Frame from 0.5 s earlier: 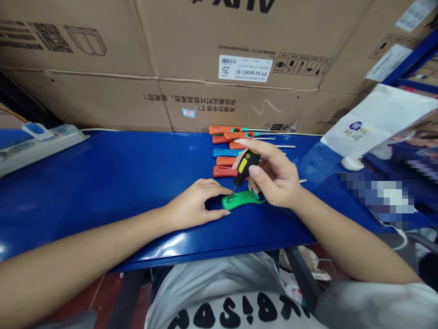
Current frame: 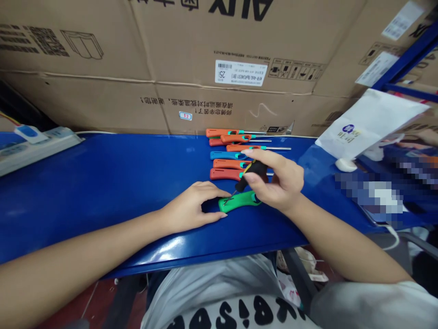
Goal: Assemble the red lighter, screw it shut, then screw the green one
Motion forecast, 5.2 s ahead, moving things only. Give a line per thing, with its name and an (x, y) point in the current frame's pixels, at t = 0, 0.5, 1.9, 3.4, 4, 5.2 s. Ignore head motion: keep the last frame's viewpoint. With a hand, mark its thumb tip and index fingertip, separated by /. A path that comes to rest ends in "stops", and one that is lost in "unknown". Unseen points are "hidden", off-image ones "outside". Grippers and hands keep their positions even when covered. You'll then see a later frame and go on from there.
black and yellow screwdriver: (251, 176) (241, 169) (246, 174) (245, 175) (240, 178) (246, 178)
right hand: (246, 175)/(241, 152) (250, 171)/(232, 149) (250, 172)/(237, 149) (246, 175)/(234, 157) (243, 180)/(234, 162) (240, 182)/(235, 163)

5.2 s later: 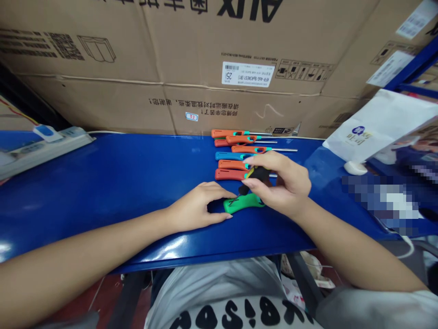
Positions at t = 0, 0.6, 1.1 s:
black and yellow screwdriver: (253, 179) (245, 177) (249, 177)
right hand: (247, 183)/(242, 164) (247, 183)/(235, 158) (242, 183)/(237, 159)

